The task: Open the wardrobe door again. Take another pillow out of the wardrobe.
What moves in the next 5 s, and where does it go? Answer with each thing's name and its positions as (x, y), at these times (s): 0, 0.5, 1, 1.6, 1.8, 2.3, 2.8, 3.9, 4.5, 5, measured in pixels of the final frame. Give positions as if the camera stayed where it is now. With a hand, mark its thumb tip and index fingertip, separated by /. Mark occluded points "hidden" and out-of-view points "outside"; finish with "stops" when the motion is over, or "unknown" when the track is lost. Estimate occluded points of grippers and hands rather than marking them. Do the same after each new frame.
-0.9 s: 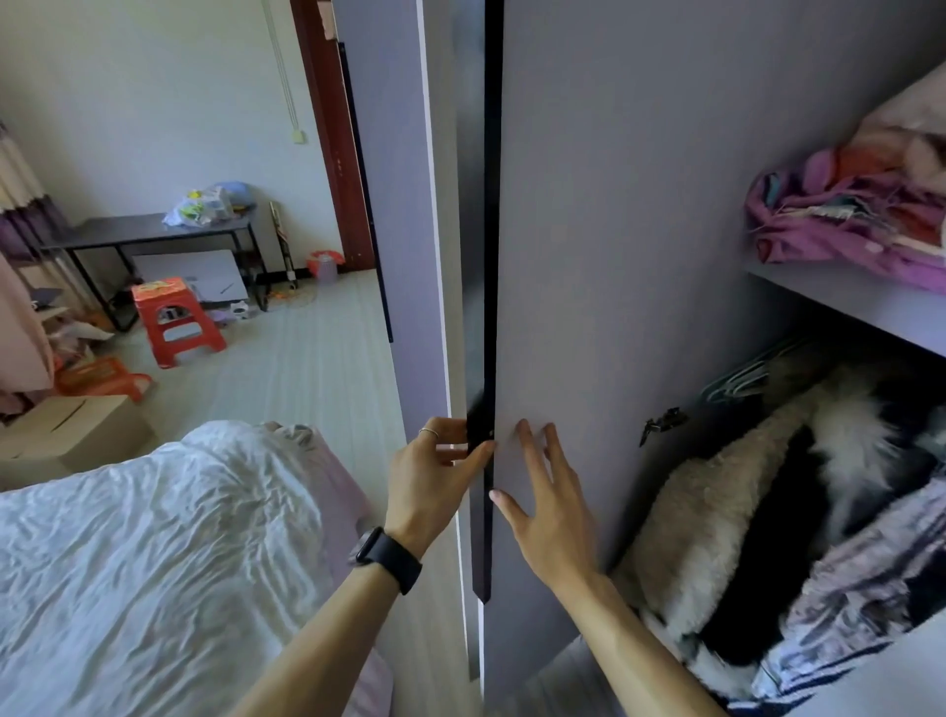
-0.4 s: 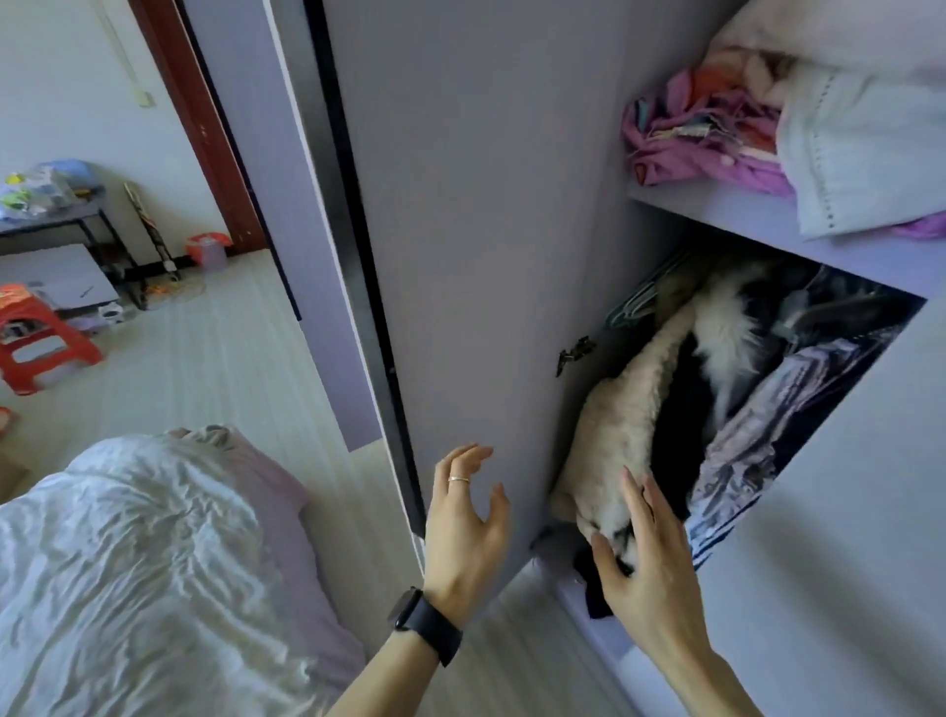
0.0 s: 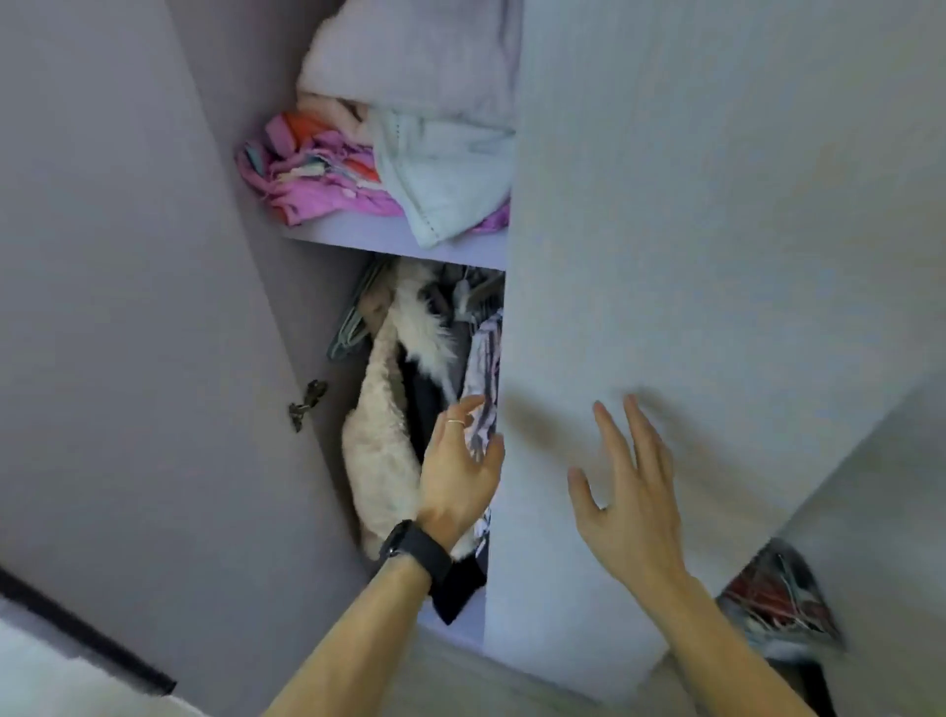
plain pale wardrobe door: (680, 296) (751, 192) (718, 235) (862, 556) outside outside (296, 599) stops
pink pillow with strawberry patch: (421, 56) (421, 56) (421, 56) (421, 56) (421, 56) (421, 56) (421, 56) (421, 56) (583, 59) outside
left hand: (496, 435)/(483, 401) (526, 307)/(516, 281) (510, 365)/(504, 353) (659, 618)/(715, 596) outside/(875, 651) outside (711, 652)/(770, 621) (517, 36)/outside outside outside
right hand: (575, 470)/(600, 407) (600, 358)/(654, 296) (581, 418)/(642, 355) outside outside outside outside outside outside outside

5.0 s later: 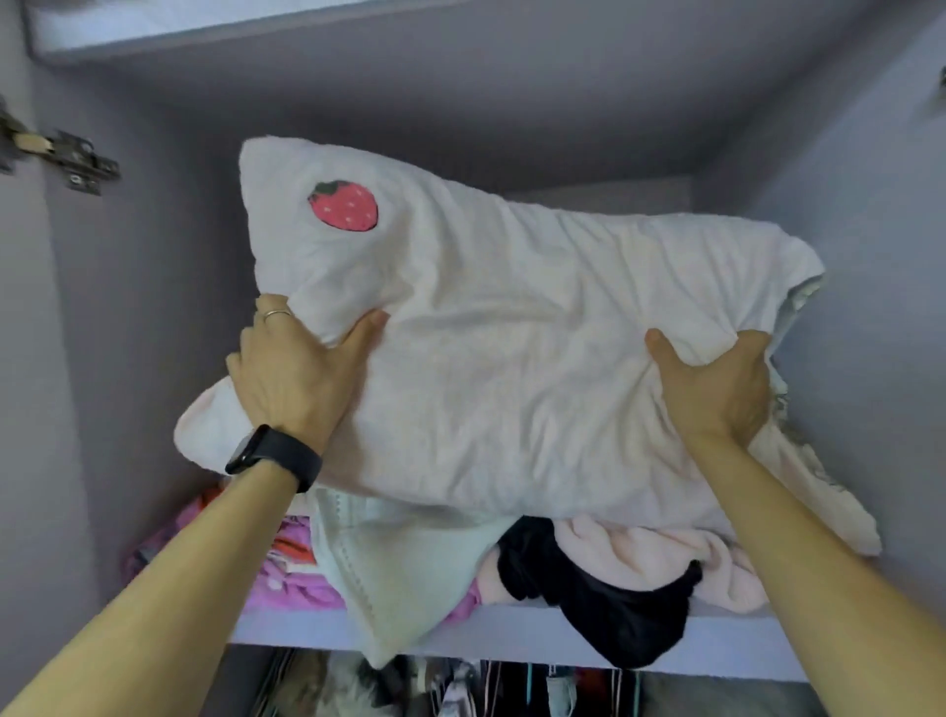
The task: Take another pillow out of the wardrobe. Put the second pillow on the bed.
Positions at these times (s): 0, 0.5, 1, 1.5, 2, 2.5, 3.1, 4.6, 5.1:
left hand: (382, 311)/(297, 316) (7, 492)/outside unknown
right hand: (651, 331)/(720, 349) (540, 385)/(623, 390) outside/(331, 700) unknown

